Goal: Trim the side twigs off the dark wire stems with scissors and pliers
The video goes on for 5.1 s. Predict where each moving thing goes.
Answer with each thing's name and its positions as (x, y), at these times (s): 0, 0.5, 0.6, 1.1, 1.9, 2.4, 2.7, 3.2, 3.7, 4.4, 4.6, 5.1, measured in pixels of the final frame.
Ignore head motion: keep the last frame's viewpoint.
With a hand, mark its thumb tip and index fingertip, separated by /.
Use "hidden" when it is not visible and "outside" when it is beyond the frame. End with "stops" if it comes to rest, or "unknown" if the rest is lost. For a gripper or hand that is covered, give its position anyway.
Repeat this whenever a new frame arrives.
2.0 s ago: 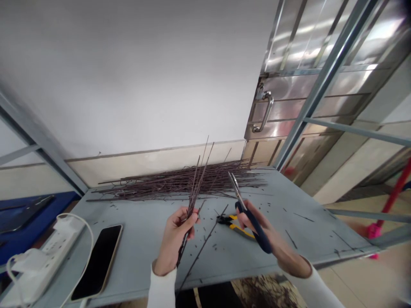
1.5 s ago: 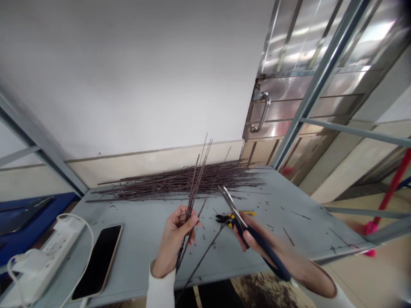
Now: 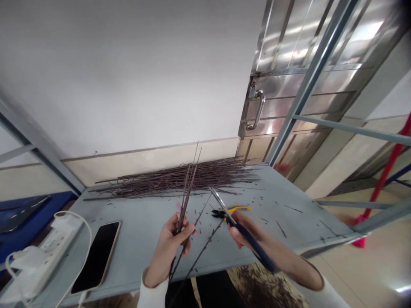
bunch of dark wire stems: (181, 222) (181, 222) (181, 222) (180, 224) (186, 221) (189, 228) (188, 228) (185, 218) (191, 218) (195, 223) (192, 225) (181, 223)
dark-handled scissors: (234, 222) (229, 247) (229, 249) (227, 251) (231, 249) (221, 232) (216, 234) (231, 225) (237, 234) (227, 265) (228, 262) (237, 277)
left hand: (195, 223)/(183, 227) (196, 222)/(184, 227) (197, 224)/(185, 228) (197, 228)/(183, 231) (198, 221)/(197, 224) (201, 231)/(198, 235) (199, 235)/(197, 238) (198, 217)/(196, 223) (198, 215)/(198, 219) (201, 218)/(201, 223) (198, 219)/(198, 224) (187, 217)/(188, 218)
right hand: (230, 228)/(235, 235) (222, 245)/(228, 243) (224, 247)/(228, 244) (223, 239)/(235, 237) (223, 237)/(239, 237) (226, 213)/(228, 207) (222, 218)/(223, 207) (228, 213)/(234, 204) (237, 221)/(251, 214) (220, 232)/(236, 226) (218, 228)/(237, 225) (228, 239)/(239, 233)

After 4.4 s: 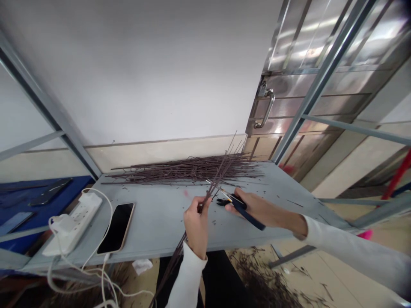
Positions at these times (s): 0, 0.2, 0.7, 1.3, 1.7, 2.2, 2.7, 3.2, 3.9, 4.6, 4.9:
bunch of dark wire stems: (204, 203) (200, 204) (192, 201) (186, 196) (188, 197) (184, 198) (192, 198) (194, 201) (193, 202) (197, 204) (196, 205)
dark-handled scissors: (236, 203) (236, 208) (242, 217) (273, 204) (272, 200) stops
yellow-handled cutting pliers: (230, 204) (230, 204) (230, 204) (230, 204) (230, 204) (239, 200) (241, 185) (230, 185) (220, 195) (228, 207) (229, 212)
left hand: (209, 198)/(208, 203) (206, 199)/(205, 204) (197, 196)/(197, 198) (196, 191)/(196, 195) (197, 193)/(197, 198) (195, 195)/(194, 200) (201, 195)/(200, 200) (204, 198)/(202, 204) (204, 197)/(198, 206) (205, 201)/(203, 207) (206, 202)/(205, 209)
right hand: (225, 210)/(239, 206) (224, 207)/(240, 206) (231, 217)/(242, 213) (272, 207)/(276, 209) (246, 219)/(238, 198) (249, 211)/(243, 203) (240, 207)/(237, 203) (231, 206)/(230, 203) (222, 209)/(223, 195) (229, 226)/(227, 225) (232, 232)/(227, 231)

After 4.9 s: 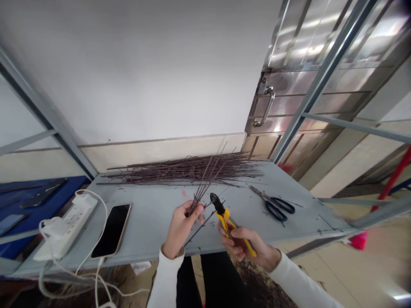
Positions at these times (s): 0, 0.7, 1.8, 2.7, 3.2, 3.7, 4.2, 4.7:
bunch of dark wire stems: (193, 207) (193, 210) (182, 208) (179, 208) (181, 208) (190, 207) (190, 207) (183, 207)
yellow-handled cutting pliers: (226, 221) (227, 212) (304, 205) (236, 246) (239, 248) (222, 232) (219, 232) (247, 217)
left hand: (203, 204)/(202, 211) (207, 209)/(204, 217) (195, 205)/(195, 211) (192, 204)/(193, 209) (194, 204)/(195, 209) (207, 207)/(204, 205) (205, 206)/(201, 212) (198, 204)/(196, 210)
right hand: (230, 235)/(225, 234) (228, 225)/(223, 210) (290, 202)/(286, 201) (265, 295)/(227, 280) (269, 298)/(229, 279) (235, 259)/(215, 252) (227, 256)/(211, 248) (245, 230)/(246, 224)

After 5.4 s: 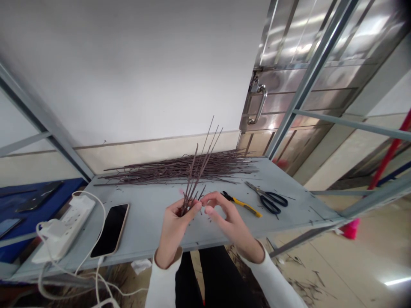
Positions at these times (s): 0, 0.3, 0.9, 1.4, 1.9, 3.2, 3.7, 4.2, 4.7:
bunch of dark wire stems: (187, 204) (185, 205) (179, 198) (181, 198) (184, 200) (185, 203) (181, 203) (187, 203) (187, 203)
dark-handled scissors: (266, 198) (266, 198) (266, 198) (263, 194) (264, 183) (232, 163) (231, 165) (246, 172) (246, 179)
left hand: (202, 202)/(199, 207) (201, 203)/(198, 204) (185, 196)/(185, 202) (186, 194)/(187, 199) (192, 197)/(188, 203) (193, 203)/(192, 204) (191, 202)/(187, 207) (199, 201)/(197, 198) (197, 198)/(198, 197)
right hand: (206, 204)/(204, 202) (228, 203)/(229, 207) (291, 234)/(288, 225) (268, 203)/(271, 197) (265, 188)/(270, 184) (224, 184)/(231, 181) (223, 181)/(238, 178) (246, 174)/(247, 170) (239, 186)/(251, 184)

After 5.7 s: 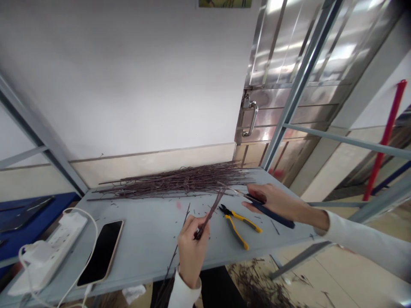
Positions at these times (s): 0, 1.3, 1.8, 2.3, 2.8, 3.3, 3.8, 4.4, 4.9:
bunch of dark wire stems: (202, 228) (189, 226) (182, 225) (180, 223) (178, 224) (179, 227) (178, 227) (183, 231) (189, 230)
dark-handled scissors: (255, 202) (256, 210) (272, 213) stops
yellow-handled cutting pliers: (236, 219) (236, 219) (236, 219) (236, 219) (236, 201) (231, 204) (233, 206) (229, 202) (225, 202)
left hand: (207, 222)/(211, 223) (200, 221)/(201, 222) (193, 221)/(193, 220) (191, 220)/(191, 219) (188, 220)/(187, 221) (190, 222)/(189, 223) (190, 223)/(187, 225) (197, 226)/(195, 226) (202, 226)/(200, 226)
right hand: (242, 205)/(261, 201) (243, 215)/(258, 208) (273, 214)/(278, 214) (238, 236)/(236, 216) (238, 207)/(228, 204) (236, 217)/(223, 198) (238, 220)/(224, 199) (228, 212)/(221, 196) (227, 206)/(223, 197)

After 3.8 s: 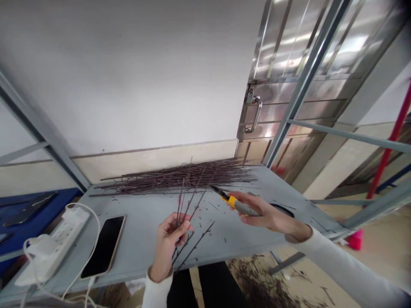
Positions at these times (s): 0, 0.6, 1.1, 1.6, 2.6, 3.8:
bunch of dark wire stems: (179, 223) (183, 227) (190, 226) (186, 226) (185, 227) (191, 228)
yellow-handled cutting pliers: (234, 203) (230, 198) (226, 198) (228, 203) (233, 204) (235, 209)
left hand: (190, 219)/(188, 221) (198, 222)/(196, 222) (203, 222)/(201, 222) (199, 221)/(198, 220) (196, 221)/(198, 219) (201, 221)/(204, 220)
right hand: (239, 217)/(226, 196) (229, 208)/(222, 193) (228, 203)/(224, 193) (229, 214)/(230, 206) (237, 220)/(236, 210) (241, 229)/(241, 220)

